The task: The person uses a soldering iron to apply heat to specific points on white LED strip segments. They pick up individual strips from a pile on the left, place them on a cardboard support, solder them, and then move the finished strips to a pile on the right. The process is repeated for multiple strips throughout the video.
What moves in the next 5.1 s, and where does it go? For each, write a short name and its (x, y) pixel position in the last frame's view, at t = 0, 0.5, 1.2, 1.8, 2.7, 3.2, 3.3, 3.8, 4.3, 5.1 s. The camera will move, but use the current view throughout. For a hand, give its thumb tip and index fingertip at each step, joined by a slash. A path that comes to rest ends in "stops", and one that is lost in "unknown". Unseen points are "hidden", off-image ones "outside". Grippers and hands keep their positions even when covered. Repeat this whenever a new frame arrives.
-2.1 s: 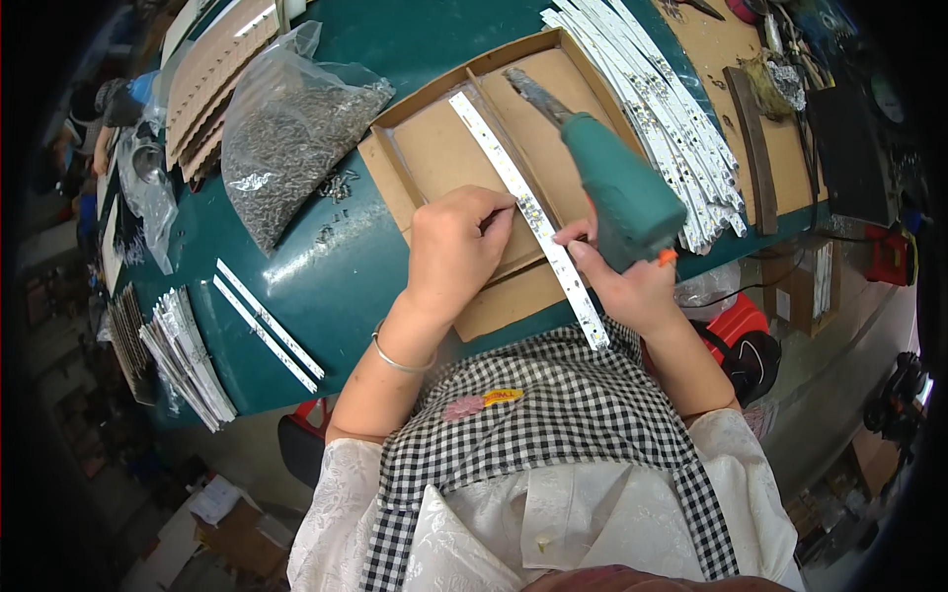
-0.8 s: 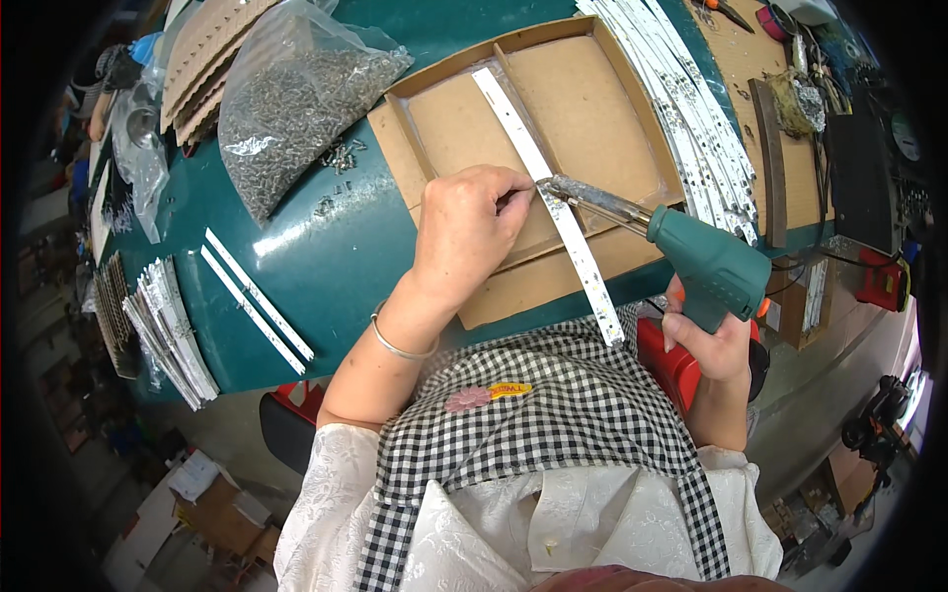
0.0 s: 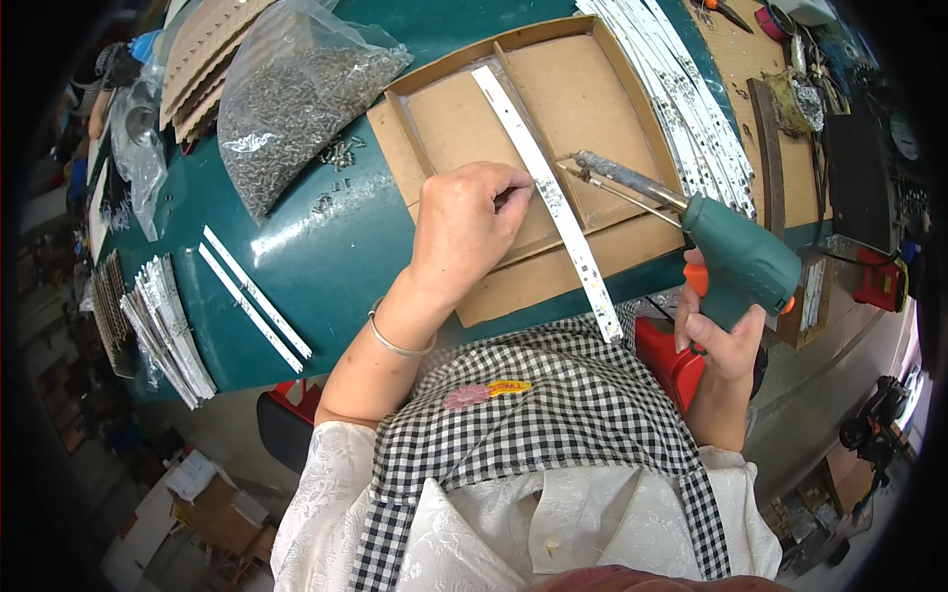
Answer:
green soldering gun: (723, 244) (812, 251) (787, 222) (783, 197) (774, 192) (827, 220) (845, 243) (840, 269) (727, 292) (683, 269)
white LED strip: (552, 197) (552, 197) (549, 195) (330, 226) (265, 285) stops
white LED strip: hidden hidden hidden hidden hidden hidden hidden (666, 148) (542, 185) (514, 203)
left hand: (521, 189)/(525, 181) (530, 258)/(540, 240) (577, 304)/(609, 279) (415, 344)/(421, 311) (304, 329)/(315, 308) (338, 237)/(331, 223) (336, 209)/(330, 201) (354, 181)/(344, 180) (350, 191)/(341, 186) (519, 245)/(508, 225)
right hand: (690, 319)/(706, 244) (747, 306)/(770, 239) (714, 241)/(756, 213) (717, 233)/(754, 198) (714, 222)/(750, 191) (753, 222)/(788, 208) (770, 231)/(807, 217) (763, 274)/(804, 247) (621, 322)/(666, 279) (619, 298)/(632, 290)

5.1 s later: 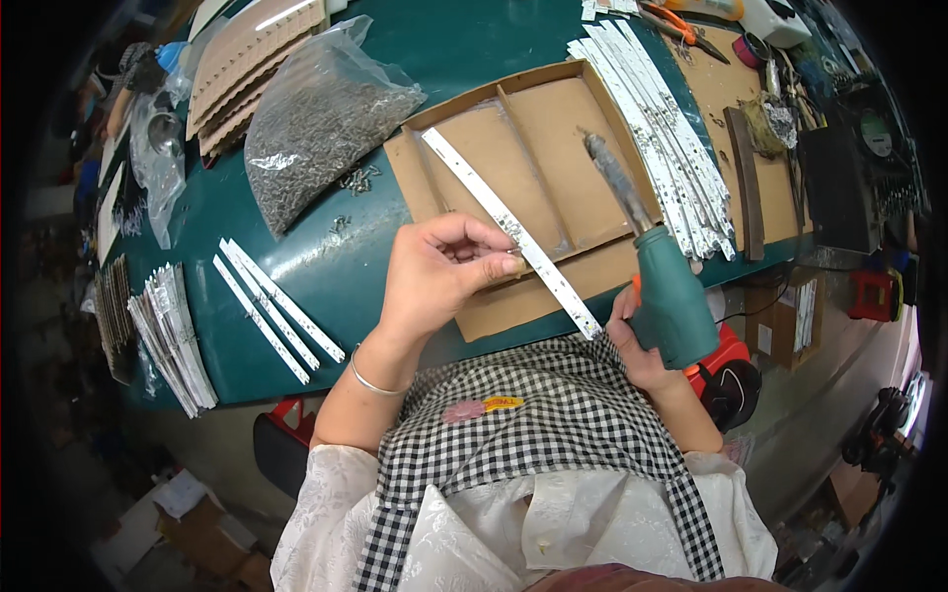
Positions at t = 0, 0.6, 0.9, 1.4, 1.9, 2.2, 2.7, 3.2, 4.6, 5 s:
green soldering gun: (667, 284) (663, 243) (674, 217) (635, 187) (596, 203) (591, 201) (593, 199) (596, 200) (668, 253) (656, 257)
left hand: (518, 262)/(508, 245) (550, 280)/(553, 273) (559, 279)/(556, 257) (511, 265)/(511, 255) (485, 226)/(484, 217) (489, 225)/(490, 216) (488, 226)/(492, 216) (492, 228)/(494, 219) stops
right hand: (609, 314)/(620, 305) (566, 292)/(591, 272) (569, 279)/(599, 230) (561, 266)/(591, 196) (557, 269)/(567, 246) (554, 267)/(567, 239) (555, 266)/(567, 244) (560, 265)/(570, 239) (646, 319)/(655, 262) (639, 326)/(647, 272)

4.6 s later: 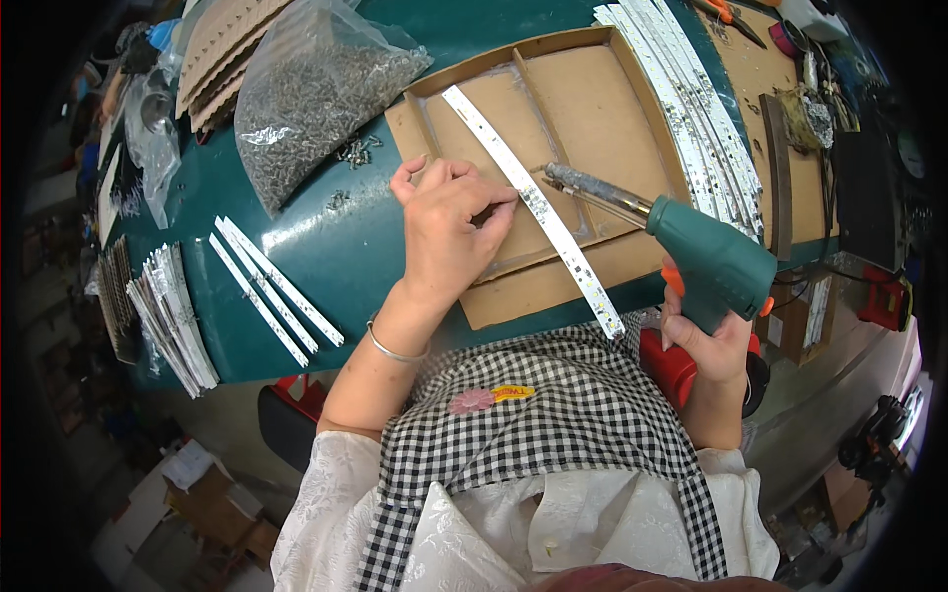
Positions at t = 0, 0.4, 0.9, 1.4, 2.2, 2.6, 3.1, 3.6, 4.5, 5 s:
green soldering gun: (696, 249) (681, 250) (682, 249) (683, 256) (843, 272) (857, 266) (794, 172) (807, 162) (803, 288) (731, 287)
white LED strip: (538, 204) (538, 204) (538, 204) (538, 204) (538, 204) (543, 208) (516, 205) (265, 291) (282, 278) (282, 278)
white LED strip: hidden hidden hidden hidden hidden hidden hidden hidden (596, 200) (568, 213)
left hand: (505, 203)/(509, 198) (509, 203)/(509, 198) (508, 203)/(509, 196) (511, 202)/(510, 199) (508, 204)/(505, 199) (548, 279)/(569, 255) (559, 347)/(584, 317) (311, 326)/(322, 310) (419, 235)/(418, 222) (455, 186)/(448, 180)
right hand: (667, 319)/(681, 258) (657, 323)/(670, 265) (659, 317)/(669, 272) (657, 318)/(668, 268) (774, 333)/(800, 249) (791, 264)/(829, 247) (745, 204)/(778, 201) (766, 190)/(790, 169) (695, 323)/(757, 266) (656, 323)/(695, 266)

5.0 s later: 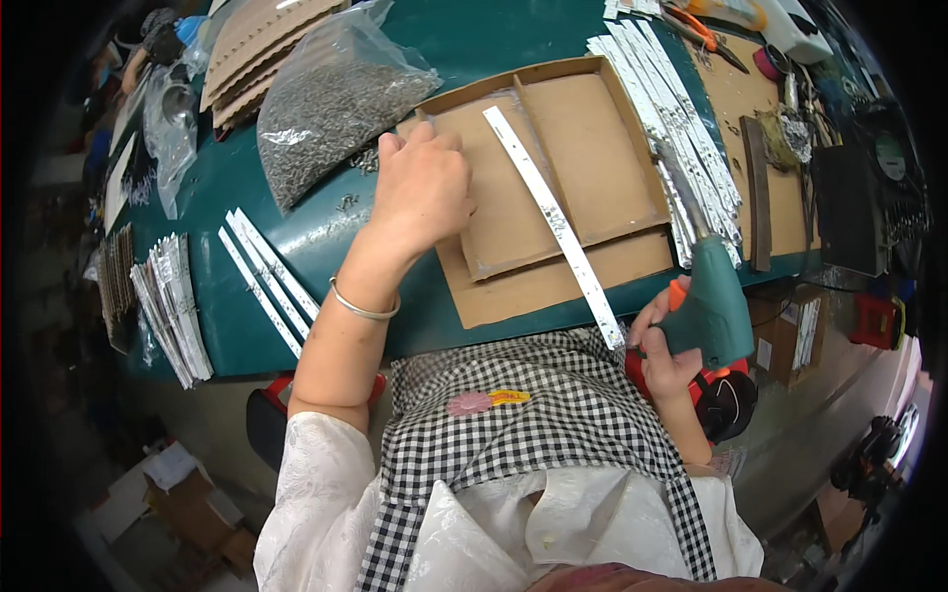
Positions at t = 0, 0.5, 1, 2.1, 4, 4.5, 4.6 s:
green soldering gun: (711, 293) (709, 224) (695, 186) (638, 194) (689, 274) stops
left hand: (458, 197)/(451, 191) (524, 213)/(527, 197) (575, 266)/(570, 224) (530, 213)/(533, 204) stops
right hand: (640, 328)/(677, 274) (623, 274)/(667, 209) (602, 265)/(652, 183) (592, 251)/(601, 227) (666, 339)/(677, 282) (663, 334)/(673, 290) (663, 333)/(672, 291)

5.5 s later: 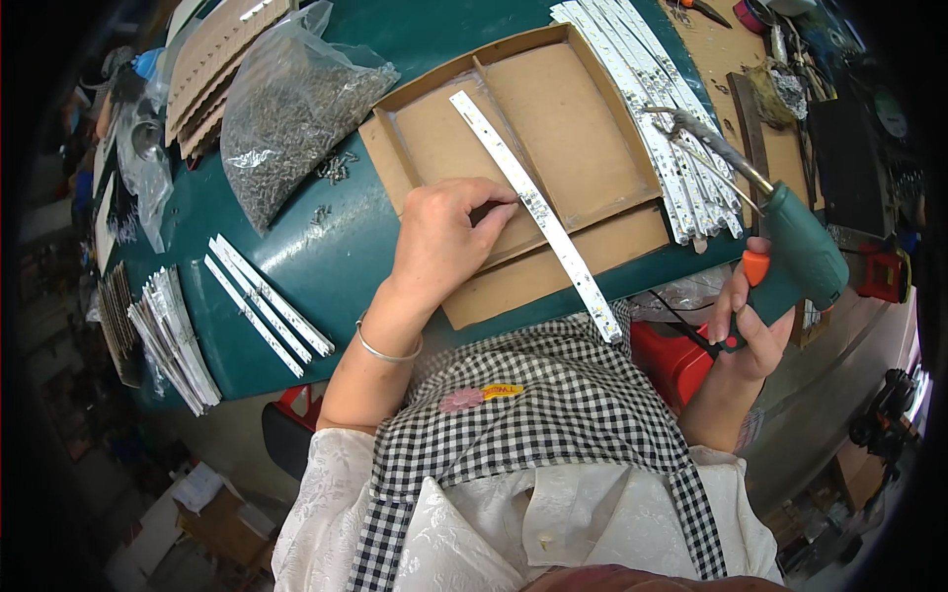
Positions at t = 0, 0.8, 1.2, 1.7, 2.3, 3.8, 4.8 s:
green soldering gun: (792, 241) (836, 254) (805, 183) (756, 119) (858, 207) (702, 226) (675, 186)
white LED strip: (539, 209) (533, 201) (459, 217) (262, 299) (272, 295) stops
white LED strip: hidden hidden hidden hidden (715, 75) (519, 203) (519, 203)
left hand: (505, 206)/(506, 193) (567, 311)/(593, 282) (505, 359)/(540, 317) (301, 336)/(309, 318) (298, 338)/(307, 317) (334, 203)/(324, 193) (474, 249)/(458, 215)
right hand: (746, 309)/(751, 235) (771, 289)/(799, 232) (749, 196)/(778, 181) (730, 161)/(758, 144) (782, 223)/(814, 178) (627, 283)/(671, 217) (596, 264)/(622, 198)

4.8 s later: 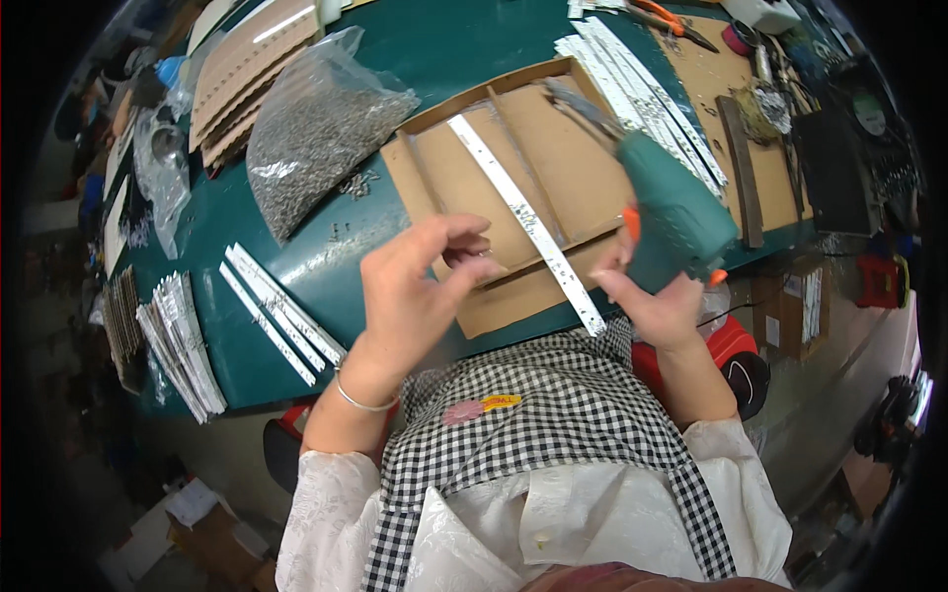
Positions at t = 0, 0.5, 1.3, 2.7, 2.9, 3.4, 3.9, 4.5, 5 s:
green soldering gun: (667, 200) (621, 191) (624, 194) (668, 208) (669, 237) (661, 240) (668, 240) (789, 231) (804, 204)
left hand: (487, 260)/(474, 227) (554, 282)/(565, 237) (499, 227)/(500, 220) (499, 217)/(502, 213) (501, 219)/(502, 216) (499, 217)/(502, 214) (499, 218)/(501, 215) (499, 219)/(499, 210) (560, 309)/(588, 283)
right hand: (598, 274)/(620, 213) (561, 271)/(575, 232) (571, 253)/(580, 222) (630, 283)/(638, 218) (652, 309)/(659, 243) (645, 313)/(649, 261) (655, 314)/(658, 258) (748, 301)/(754, 231) (751, 227)/(778, 216)

